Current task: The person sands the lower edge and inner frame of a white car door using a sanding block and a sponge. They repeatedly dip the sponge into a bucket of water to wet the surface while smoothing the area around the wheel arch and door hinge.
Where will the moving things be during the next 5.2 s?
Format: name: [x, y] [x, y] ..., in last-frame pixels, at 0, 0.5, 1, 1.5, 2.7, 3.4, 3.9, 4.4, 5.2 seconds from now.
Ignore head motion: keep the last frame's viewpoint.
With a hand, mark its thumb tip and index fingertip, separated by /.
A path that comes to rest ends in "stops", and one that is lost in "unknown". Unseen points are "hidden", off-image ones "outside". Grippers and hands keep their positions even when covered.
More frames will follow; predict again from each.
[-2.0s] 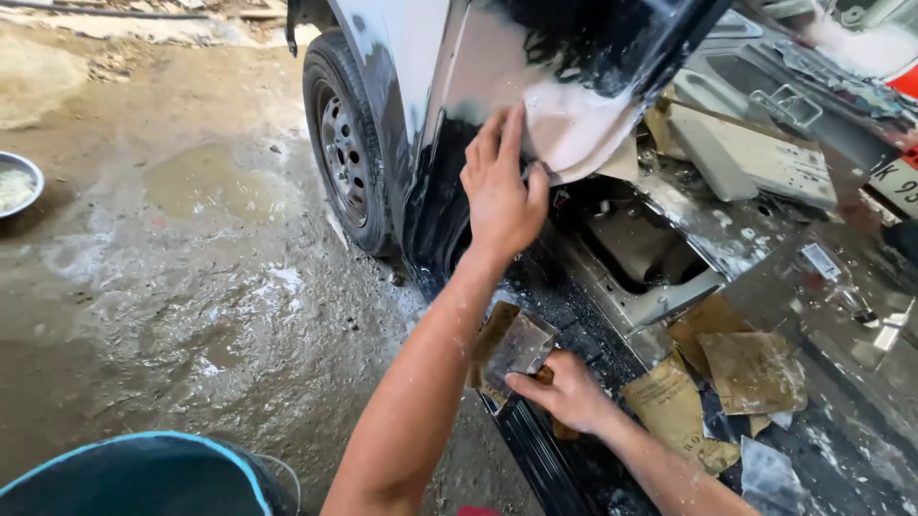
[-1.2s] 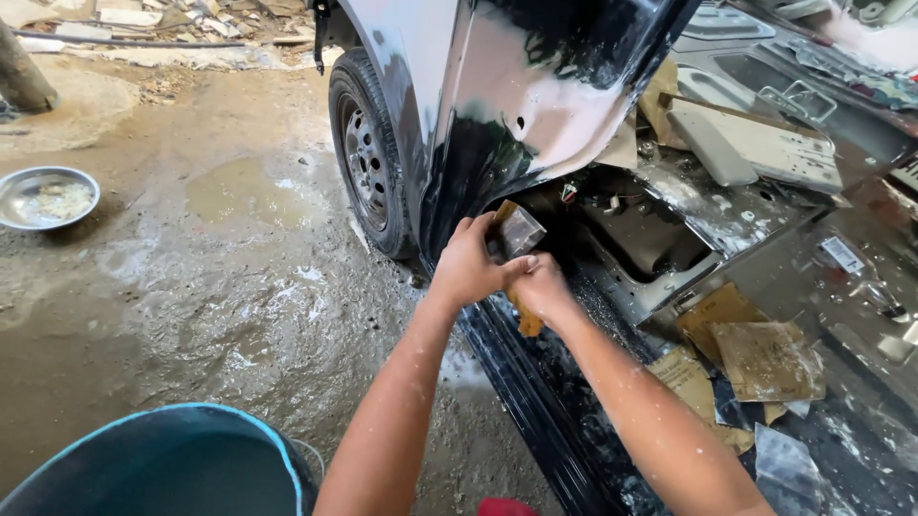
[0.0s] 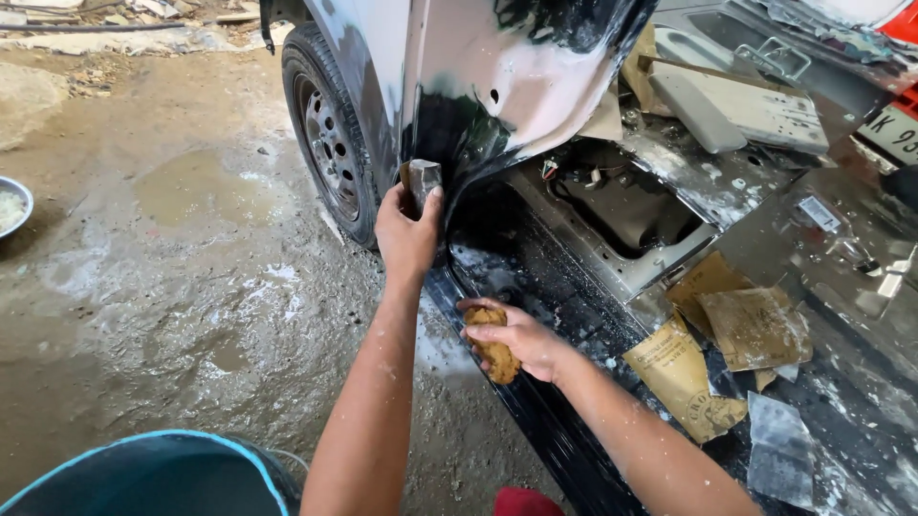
orange-brown sponge: [492, 344] [501, 329] [527, 351] [684, 146] hidden hidden [238, 248] [237, 249] [246, 249]
gray sanding block: [423, 181] [439, 177] [490, 134] [455, 118] [377, 347] [408, 283] [555, 73] [537, 79] [525, 93]
brown-backed sandpaper sheet: [419, 181] [434, 177] [487, 134] [454, 123] [359, 357] [404, 287] [555, 73] [537, 79] [525, 93]
left hand: [442, 191]/[417, 185] [455, 192]/[428, 178] [500, 155]/[460, 111] [480, 133]/[432, 97] [383, 361]/[375, 327] [435, 318]/[438, 323] [279, 279]/[251, 282] [272, 282]/[249, 283] [275, 279]/[257, 285]
right hand: [468, 332]/[461, 305] [477, 325]/[474, 302] [520, 372]/[505, 349] [652, 151]/[652, 120] [390, 279]/[350, 297] [422, 311]/[417, 302] [563, 114]/[516, 101] [567, 116]/[507, 111] [526, 142]/[493, 126]

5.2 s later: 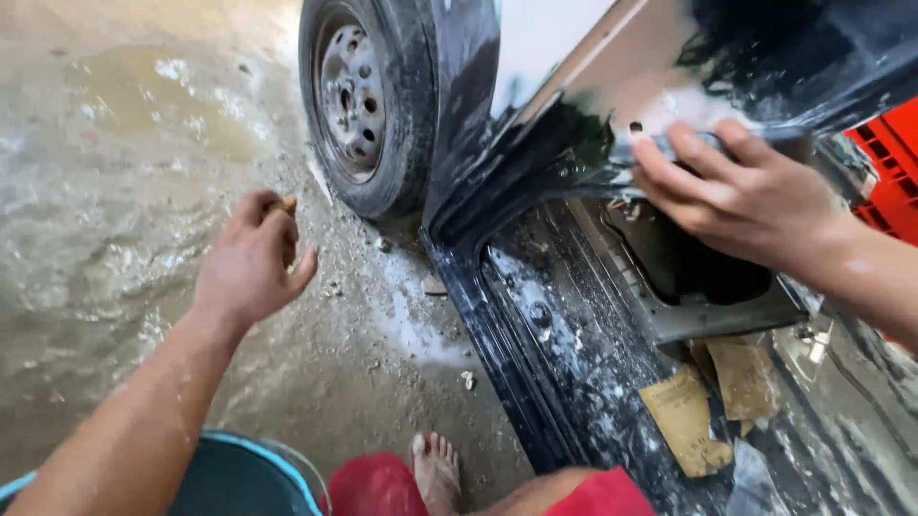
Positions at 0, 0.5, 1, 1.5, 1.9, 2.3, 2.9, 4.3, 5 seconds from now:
gray sanding block: [696, 140] [667, 139] [754, 135] [667, 142] [674, 127] [733, 112] [673, 143] [681, 146] [720, 138]
brown-backed sandpaper sheet: [696, 140] [667, 139] [754, 135] [667, 142] [674, 127] [733, 112] [673, 143] [681, 146] [720, 138]
left hand: [317, 252]/[291, 253] [310, 252]/[282, 250] [310, 249]/[281, 249] [319, 252]/[286, 252] [307, 252]/[278, 249] [303, 245]/[273, 245] [307, 251]/[278, 253] [314, 261]/[297, 236] [318, 250]/[290, 246]
right hand: [674, 188]/[643, 161] [662, 181]/[620, 159] [745, 185]/[687, 156] [637, 178]/[625, 165] [673, 171]/[621, 155] [711, 150]/[681, 146] [668, 183]/[630, 164] [672, 185]/[636, 168] [712, 172]/[647, 170]

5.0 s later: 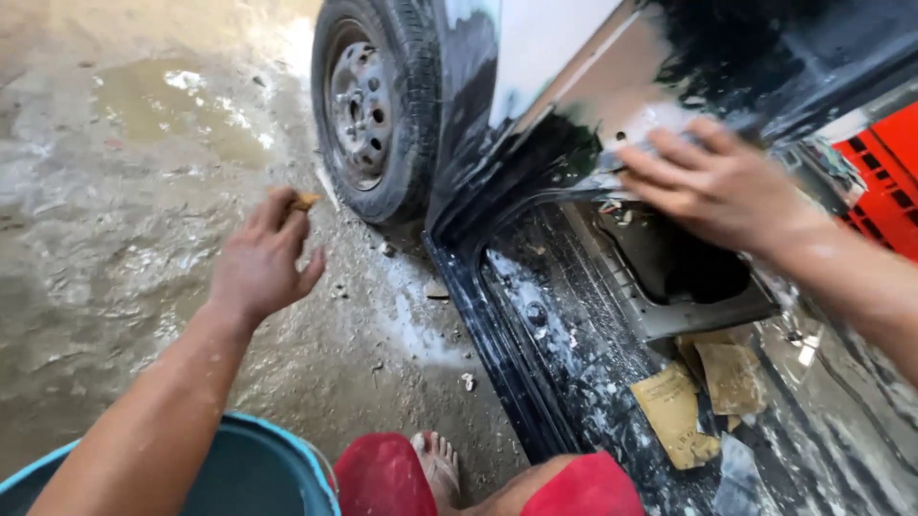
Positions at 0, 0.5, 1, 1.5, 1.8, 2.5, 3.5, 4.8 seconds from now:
orange-brown sponge: [304, 202] [299, 199] [300, 200] [294, 205] [293, 202] [287, 206] [278, 200] [248, 200]
gray sanding block: [681, 148] [675, 143] [653, 148] [632, 190] [632, 192] [673, 183] [674, 196] [680, 203]
brown-backed sandpaper sheet: [681, 148] [675, 143] [653, 148] [632, 190] [632, 192] [673, 183] [674, 196] [680, 203]
left hand: [325, 249]/[299, 246] [322, 246]/[298, 240] [319, 247]/[294, 240] [316, 249]/[289, 246] [316, 247]/[292, 240] [308, 247]/[288, 237] [306, 244]/[279, 244] [280, 236]/[254, 237]
right hand: [677, 178]/[620, 176] [667, 175]/[623, 176] [635, 187]/[601, 169] [613, 219]/[607, 197] [610, 217]/[599, 197] [646, 223]/[642, 203] [635, 228]/[629, 205] [641, 235]/[636, 211]

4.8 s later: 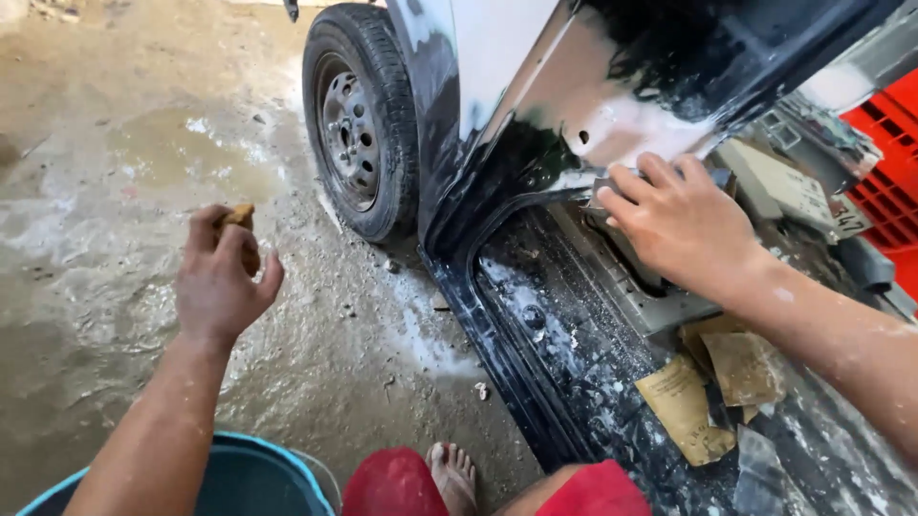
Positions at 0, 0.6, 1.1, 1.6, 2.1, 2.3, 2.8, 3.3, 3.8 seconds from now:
gray sanding block: [653, 183] [657, 173] [619, 172] [667, 181] [626, 163] [649, 177] [636, 167] [671, 169] [631, 174]
brown-backed sandpaper sheet: [653, 183] [657, 173] [619, 172] [667, 181] [626, 163] [649, 177] [636, 167] [671, 169] [631, 174]
right hand: [618, 220]/[610, 196] [619, 214]/[609, 188] [578, 205]/[574, 184] [624, 218]/[622, 195] [603, 197]/[581, 187] [634, 212]/[600, 189] [614, 200]/[588, 187] [633, 215]/[626, 188] [594, 216]/[590, 194]

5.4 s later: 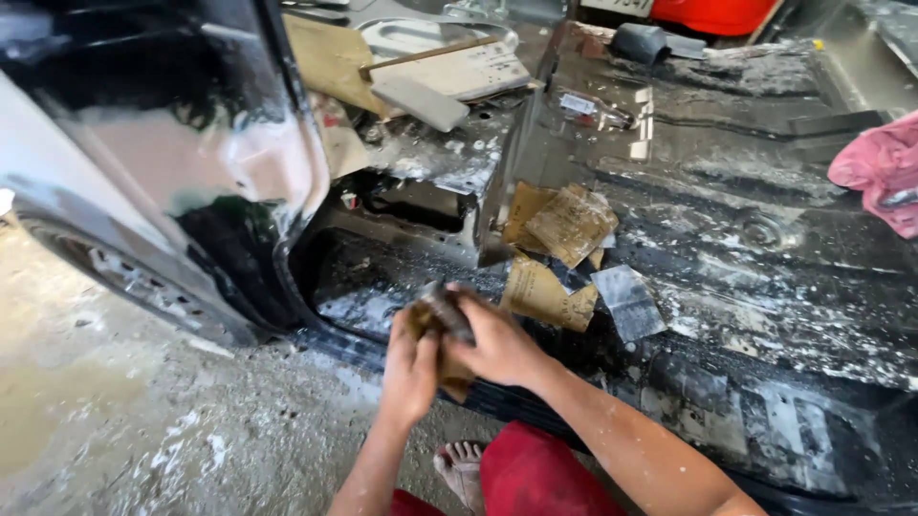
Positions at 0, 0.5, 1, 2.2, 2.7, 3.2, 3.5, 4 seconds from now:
orange-brown sponge: [453, 384] hidden hidden outside outside hidden hidden hidden
gray sanding block: [448, 310] hidden hidden outside outside outside outside outside
brown-backed sandpaper sheet: [435, 333] [284, 401] outside outside outside outside outside outside
left hand: [428, 330]/[434, 311] [250, 411]/[261, 388] outside outside outside outside outside outside
right hand: [442, 339]/[445, 292] [551, 226]/[580, 185] [380, 144]/[384, 118] outside outside outside outside outside

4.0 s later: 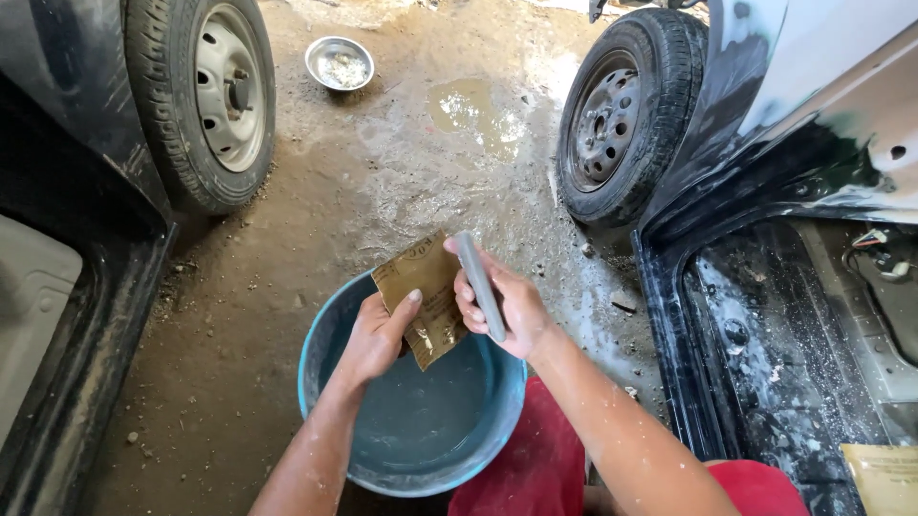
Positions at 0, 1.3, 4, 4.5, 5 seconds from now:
gray sanding block: [479, 285] [423, 295] [717, 253] [750, 242] outside
brown-backed sandpaper sheet: [426, 297] [412, 305] [715, 248] [747, 240] outside
right hand: [486, 249]/[445, 252] [433, 290]/[434, 259] [708, 269]/[710, 242] [756, 248]/[738, 229] outside

